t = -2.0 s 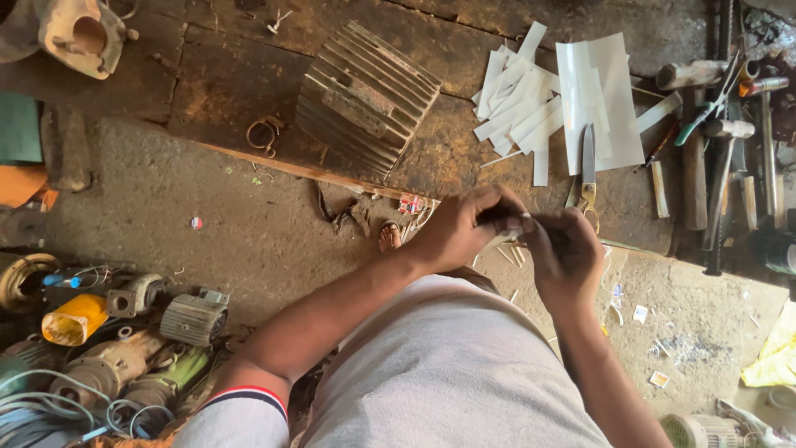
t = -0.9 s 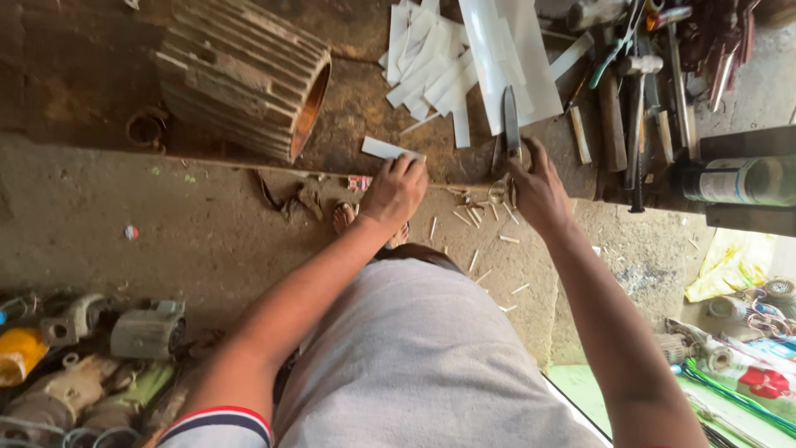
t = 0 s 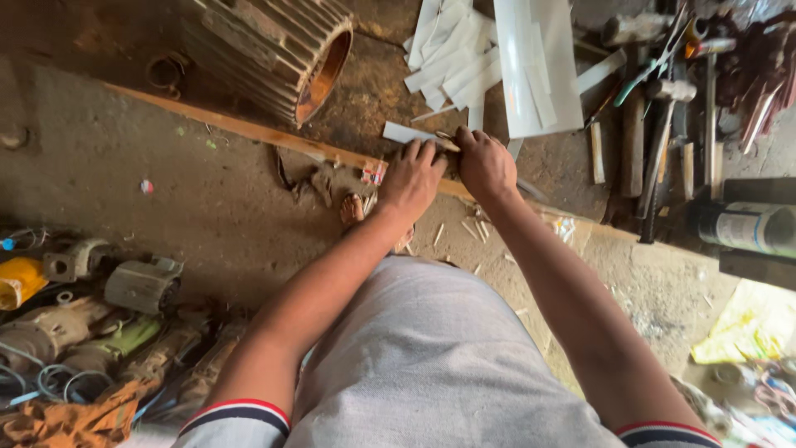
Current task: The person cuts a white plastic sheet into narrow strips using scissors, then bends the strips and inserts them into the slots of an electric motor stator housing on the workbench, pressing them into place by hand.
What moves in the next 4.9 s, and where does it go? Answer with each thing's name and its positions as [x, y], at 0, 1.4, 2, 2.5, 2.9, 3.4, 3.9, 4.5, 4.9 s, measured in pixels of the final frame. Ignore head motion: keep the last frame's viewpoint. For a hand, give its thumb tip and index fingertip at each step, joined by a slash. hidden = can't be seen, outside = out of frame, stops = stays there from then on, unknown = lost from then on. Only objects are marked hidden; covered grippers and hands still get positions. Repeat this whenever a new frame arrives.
brass-handled scissors: [488, 167] [480, 169] [479, 152] [481, 137] stops
narrow white plastic strip: [413, 137] [407, 135] [406, 134] [388, 129] [349, 100] [336, 84] [336, 84] hidden hidden
left hand: [438, 169]/[440, 162] [437, 168]/[438, 157] [426, 169]/[438, 158] [377, 127]/[376, 110] [324, 154]/[311, 141] [279, 161]/[272, 151] [248, 131]/[242, 129] [154, 15]/[167, 27] [165, 26]/[173, 29]
right hand: [450, 147]/[456, 129] [449, 149]/[464, 141] [455, 133]/[468, 121] [389, 144]/[395, 110] [339, 106]/[339, 86] [323, 79]/[327, 65] [328, 86]/[335, 67] [330, 88]/[331, 77] [321, 104]/[316, 75]

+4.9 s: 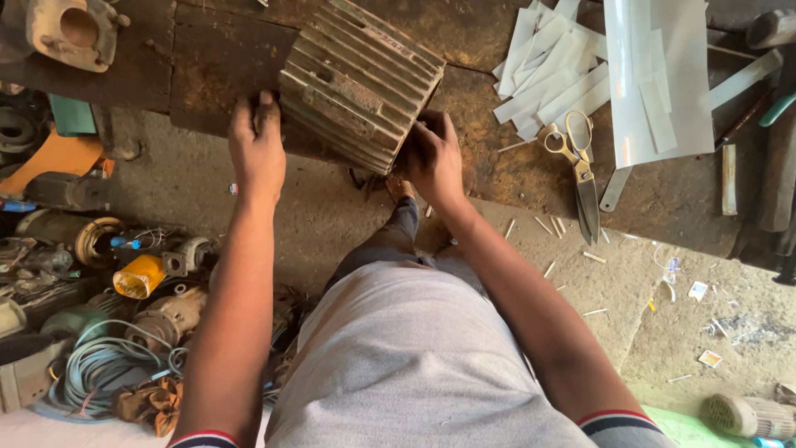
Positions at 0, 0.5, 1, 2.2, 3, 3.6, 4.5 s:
narrow white plastic strip: [520, 103] [487, 148] [487, 233] [533, 245] [502, 215] [499, 225] [525, 198]
left hand: [267, 97]/[271, 93] [338, 189]/[338, 187] [489, 235]/[489, 223] [537, 271]/[540, 254] [496, 223]/[481, 199] [496, 224]/[505, 214] [531, 200]/[529, 195]
right hand: [409, 148]/[404, 120] [459, 213]/[477, 182] [509, 262]/[508, 251] [542, 271]/[552, 259] [518, 237]/[525, 208] [505, 248]/[510, 236] [532, 211]/[539, 207]

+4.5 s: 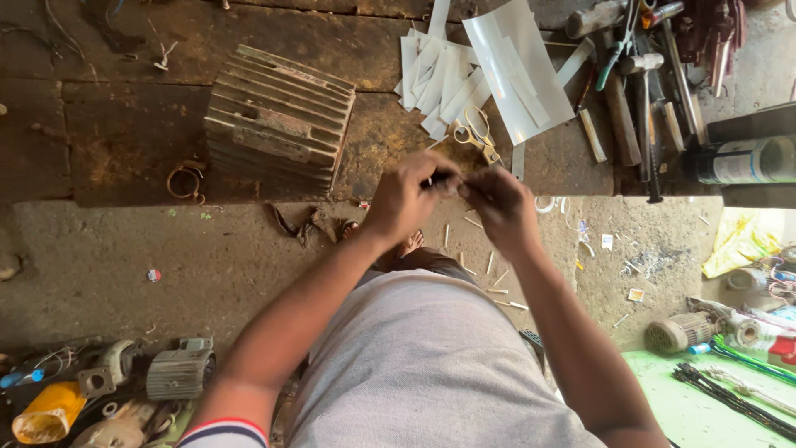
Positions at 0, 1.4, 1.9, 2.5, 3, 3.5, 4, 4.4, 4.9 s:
brass-handled scissors: [489, 151] [474, 202] [491, 201] [494, 183] [484, 179] [495, 148] [485, 152] stops
narrow white plastic strip: [453, 184] [435, 157] [447, 196] [428, 164] [415, 142] [401, 159] [385, 167] [351, 153] [355, 154]
left hand: [459, 179]/[456, 177] [451, 182]/[462, 181] [461, 167]/[454, 164] [461, 116]/[456, 122] [433, 181]/[445, 159] [445, 161]/[462, 152] [376, 171]/[369, 157] [344, 228]/[336, 227] [261, 211]/[257, 213]
right hand: [463, 191]/[467, 186] [454, 172]/[448, 181] [463, 181]/[466, 170] [480, 152]/[486, 150] [456, 166]/[461, 150] [475, 137]/[494, 114] [396, 180]/[394, 157] [342, 154]/[342, 143] [352, 162]/[352, 147]

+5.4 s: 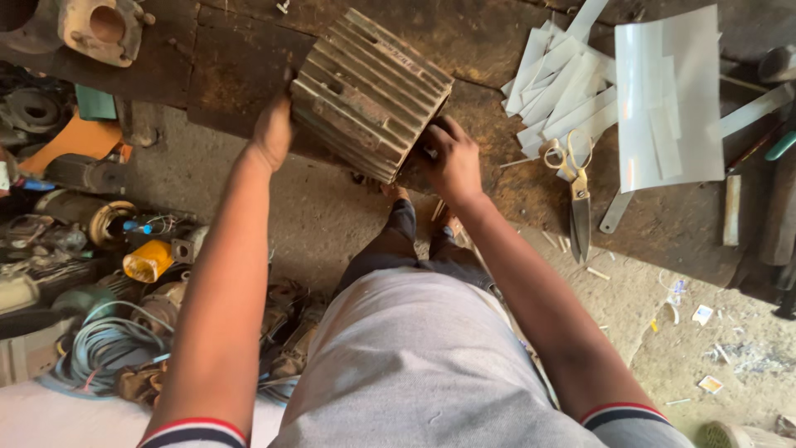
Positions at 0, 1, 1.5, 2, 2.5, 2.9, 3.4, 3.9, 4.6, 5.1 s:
narrow white plastic strip: hidden hidden [464, 173] [480, 247] [497, 262] [489, 272] [487, 251] [481, 251] [503, 238] [526, 233]
left hand: [283, 69]/[301, 58] [281, 62]/[292, 44] [377, 210]/[372, 211] [478, 235]/[482, 224] [498, 254]/[507, 243] [506, 255]/[506, 238] [485, 262]/[491, 237] [479, 259]/[492, 236] [507, 246]/[511, 229] [531, 228]/[527, 224]
right hand: [420, 150]/[422, 137] [445, 155]/[441, 130] [473, 218]/[467, 202] [498, 253]/[499, 241] [517, 263]/[521, 256] [518, 251]/[524, 243] [496, 252]/[508, 247] [501, 255]/[511, 244] [512, 242]/[520, 237] [533, 243]/[536, 236]

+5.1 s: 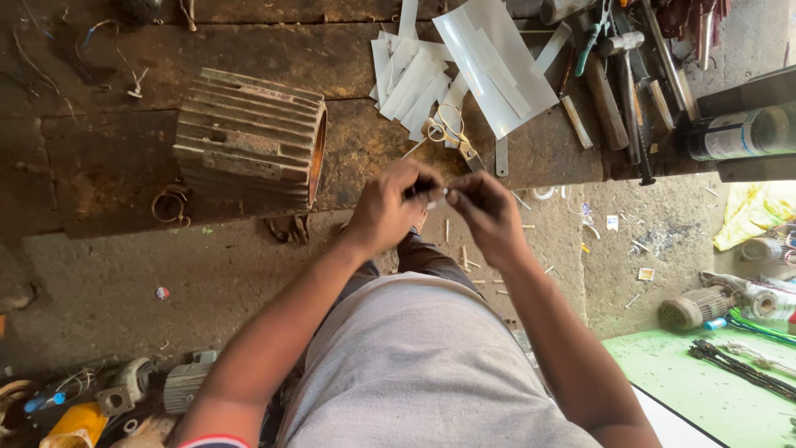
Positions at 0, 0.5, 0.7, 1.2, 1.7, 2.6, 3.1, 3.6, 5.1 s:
brass-handled scissors: [465, 148] [465, 149] [481, 156] [473, 185] [471, 155] [473, 168] [467, 189] [477, 182] [463, 153]
narrow white plastic strip: [439, 195] [396, 127] [401, 146] [403, 146] [402, 140] [395, 161] [437, 174] [449, 153] [392, 166]
left hand: [441, 188]/[437, 188] [439, 140]/[438, 140] [426, 175]/[432, 161] [417, 184]/[428, 167] [425, 168]/[435, 132] [425, 185]/[432, 168] [446, 210]/[449, 214] [439, 145]/[434, 149] [382, 164]/[380, 150]
right hand: [449, 201]/[448, 195] [453, 147]/[465, 119] [462, 148]/[468, 128] [449, 176]/[448, 158] [447, 140]/[455, 139] [444, 161]/[445, 142] [449, 172]/[443, 174] [458, 162]/[460, 158] [390, 179]/[389, 146]

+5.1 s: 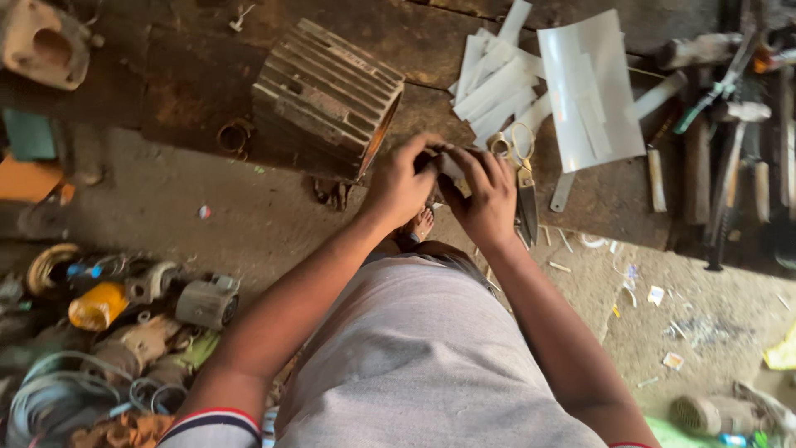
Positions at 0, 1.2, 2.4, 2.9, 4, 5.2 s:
narrow white plastic strip: [448, 165] [386, 148] hidden hidden hidden hidden
narrow white plastic strip: hidden hidden hidden [423, 163] [466, 206] [444, 218]
left hand: [439, 160]/[442, 147] [259, 131]/[249, 125] [245, 84]/[239, 76] [342, 187]/[334, 192] [474, 196]/[469, 185] [432, 216]/[433, 201]
right hand: [442, 178]/[451, 145] [378, 151]/[375, 136] [402, 154]/[394, 135] [428, 210]/[425, 188] [487, 193]/[494, 188] [452, 232]/[457, 220]

